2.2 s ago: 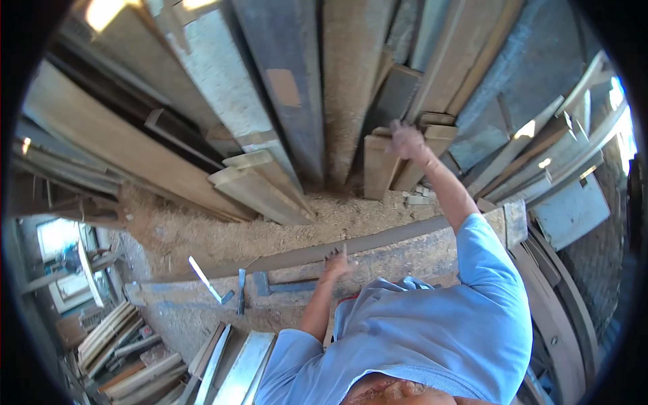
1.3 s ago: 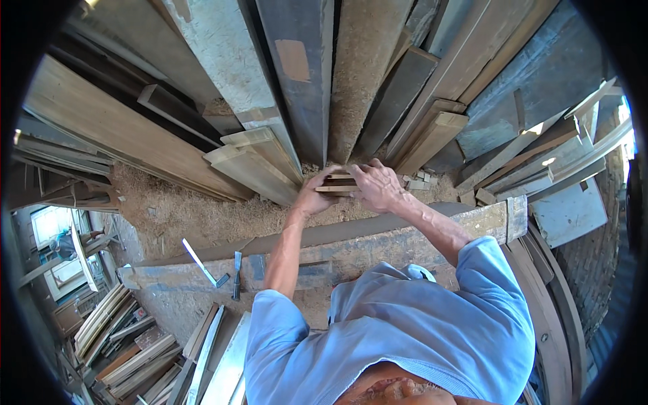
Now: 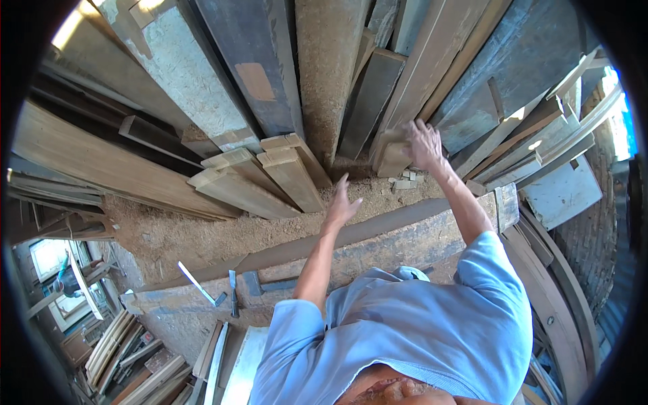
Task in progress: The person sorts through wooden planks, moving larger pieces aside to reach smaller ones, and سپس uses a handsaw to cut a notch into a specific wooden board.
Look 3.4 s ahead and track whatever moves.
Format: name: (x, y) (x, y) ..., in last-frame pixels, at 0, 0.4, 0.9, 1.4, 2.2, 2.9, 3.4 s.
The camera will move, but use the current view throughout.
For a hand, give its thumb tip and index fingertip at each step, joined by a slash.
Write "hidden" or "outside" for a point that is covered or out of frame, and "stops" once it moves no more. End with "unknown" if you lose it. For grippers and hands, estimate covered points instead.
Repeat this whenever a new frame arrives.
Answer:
bundle of short pale planks: (397, 154) (380, 177) (332, 175) (323, 166) (328, 172) stops
left hand: (361, 199)/(345, 175) (381, 188)/(372, 164) (335, 191)/(320, 165) (313, 176)/(283, 166) (345, 254)/(337, 236) (347, 249)/(336, 233) (370, 260)/(354, 245)
right hand: (410, 149)/(408, 122) (395, 188)/(394, 167) (345, 181)/(348, 161) (351, 146)/(358, 121) (418, 238)/(423, 230) (449, 207)/(453, 200) (546, 72)/(555, 67)

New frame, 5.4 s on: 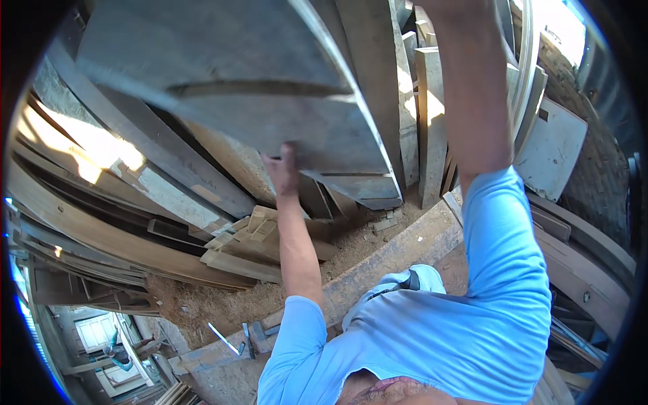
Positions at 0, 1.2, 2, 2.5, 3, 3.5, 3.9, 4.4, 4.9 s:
large blue-grey grooved board: (294, 106) (261, 133) (390, 88) (192, 219) (162, 268) (194, 145) (225, 108) (264, 151) (253, 160)
left hand: (279, 155)/(260, 143) (282, 206)/(269, 192) (334, 199)/(312, 157) (246, 245)/(249, 224) (231, 307)/(225, 273) (215, 235)/(219, 214) (231, 182)/(224, 169) (230, 192)/(236, 175) (240, 194)/(231, 181)
right hand: outside (323, 201)/(330, 140) (442, 132)/(431, 105) (294, 258)/(295, 193) (263, 311)/(242, 248) (261, 216)/(264, 149) (266, 148)/(284, 95) (286, 148)/(301, 109) (272, 152)/(281, 115)

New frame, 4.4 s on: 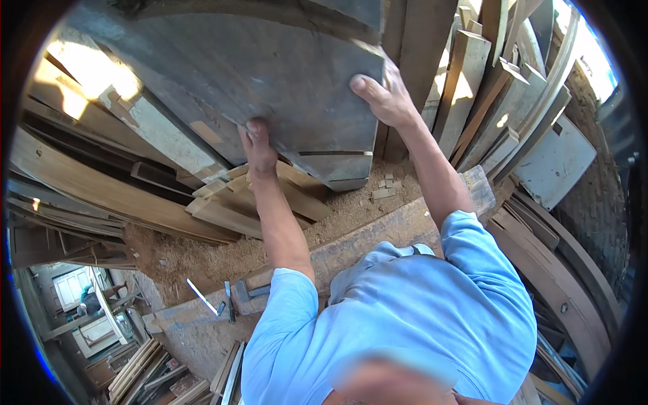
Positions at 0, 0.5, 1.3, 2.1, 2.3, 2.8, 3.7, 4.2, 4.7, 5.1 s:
large blue-grey grooved board: (294, 86) (270, 92) (307, 150) stops
dark square-headed mallet: (251, 293) (251, 293) (251, 293) (251, 293) (251, 293) (246, 306) (246, 324) (241, 322) (241, 314) (233, 321)
left hand: (251, 122)/(259, 106) (262, 127)/(248, 112) (359, 263)/(352, 248) (342, 270)/(329, 257) (320, 277)/(301, 265) (291, 287)/(287, 275) (316, 303)/(316, 295) (289, 301)/(274, 303) (281, 309)/(269, 309) (258, 314)/(257, 314)
right hand: (345, 80)/(360, 47) (331, 79)/(338, 46) (390, 213)/(394, 208) (401, 234)/(406, 233) (394, 224)/(399, 227) (358, 242)/(362, 240) (370, 264)/(374, 264) (408, 279)/(409, 281) (379, 253)/(379, 251) (385, 257)/(386, 253)

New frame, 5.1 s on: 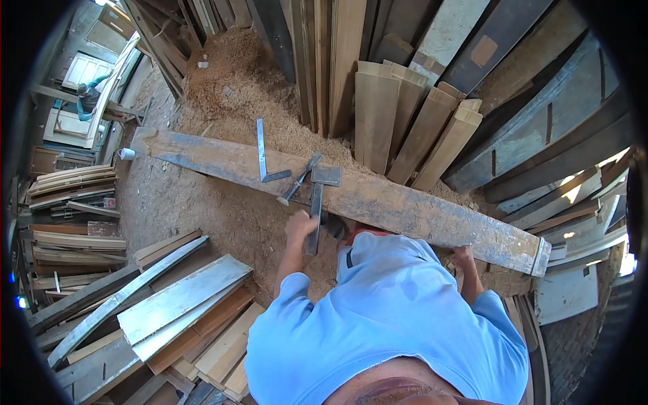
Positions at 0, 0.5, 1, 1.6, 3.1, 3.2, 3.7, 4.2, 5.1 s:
dark square-headed mallet: (319, 197) (311, 186) stops
left hand: (315, 218)/(305, 217) (318, 191)/(302, 182) (306, 199)/(300, 183) (321, 187)/(315, 170) (368, 220)/(368, 192) (367, 219)/(368, 192) (374, 221)/(368, 193) (420, 169)/(416, 142) (420, 116)/(424, 94)
right hand: (452, 256)/(455, 253) (439, 239)/(438, 245) (436, 242)/(436, 245) (437, 231)/(436, 237) (422, 264)/(420, 268) (426, 268)/(423, 272) (430, 294)/(428, 296) (448, 274)/(455, 275) (452, 239)/(460, 238)

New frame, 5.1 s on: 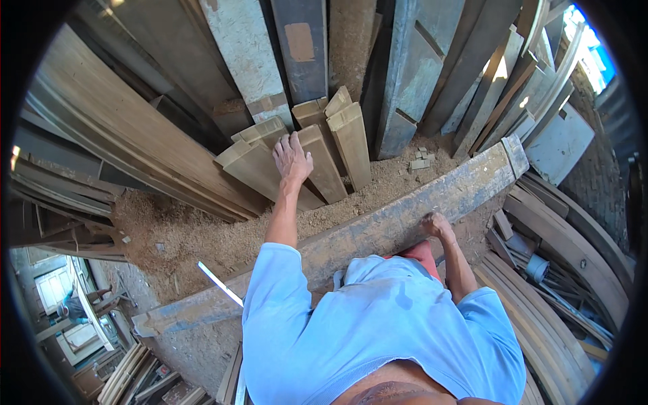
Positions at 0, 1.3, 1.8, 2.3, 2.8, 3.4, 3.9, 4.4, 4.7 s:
short tenoned wooden plank: (323, 165) (353, 221) (287, 178) (270, 201) (291, 204) (286, 241) (294, 237) (287, 229) (310, 219)
left hand: (310, 154)/(296, 132) (346, 240)/(343, 218) (269, 189)/(260, 179) (183, 232)/(189, 211) (250, 218)/(257, 202) (247, 220)/(252, 216) (252, 218)/(251, 209) (243, 238)/(259, 220) (276, 230)/(276, 217)
right hand: (423, 222)/(432, 211) (366, 211)/(362, 210) (365, 201)/(370, 175) (340, 186)/(353, 181) (344, 202)/(358, 190) (413, 182)/(404, 191) (409, 189)/(400, 195) (408, 184)/(392, 198) (430, 174)/(413, 184)

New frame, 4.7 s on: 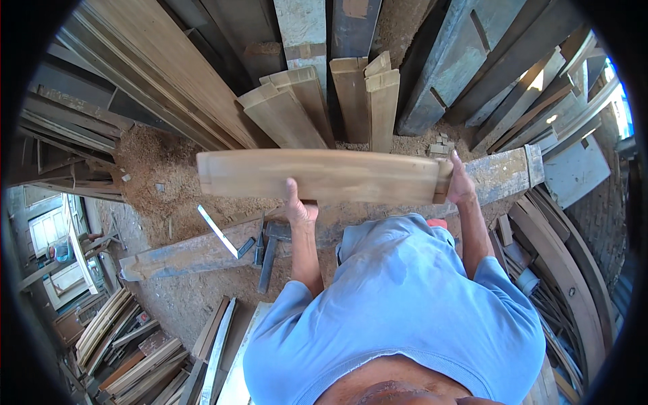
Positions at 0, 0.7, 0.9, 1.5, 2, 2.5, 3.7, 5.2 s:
short tenoned wooden plank: (326, 176) (329, 168) (344, 169) (321, 173) (307, 138) (302, 127) (294, 137) (294, 137)
short tenoned wooden plank: (350, 100) (350, 100) (350, 100) (350, 100) (350, 100) (350, 100) (349, 174) (311, 140)
bundle of short pale planks: (382, 104) (382, 104) (382, 104) (382, 104) (382, 104) (390, 98) (409, 98) (409, 98)
left hand: (290, 182)/(290, 169) (314, 183)/(304, 169) (316, 180)/(313, 170) (333, 164)/(333, 158) (307, 142)/(294, 139) (288, 129)/(276, 128) (324, 217)/(329, 196) (322, 165)/(343, 171)
right hand: (454, 153)/(435, 159) (455, 154)/(447, 155) (461, 157)/(453, 151) (331, 168)/(325, 164) (363, 86)/(355, 67) (382, 70)/(376, 48) (386, 158)/(385, 161) (368, 183)/(357, 173)

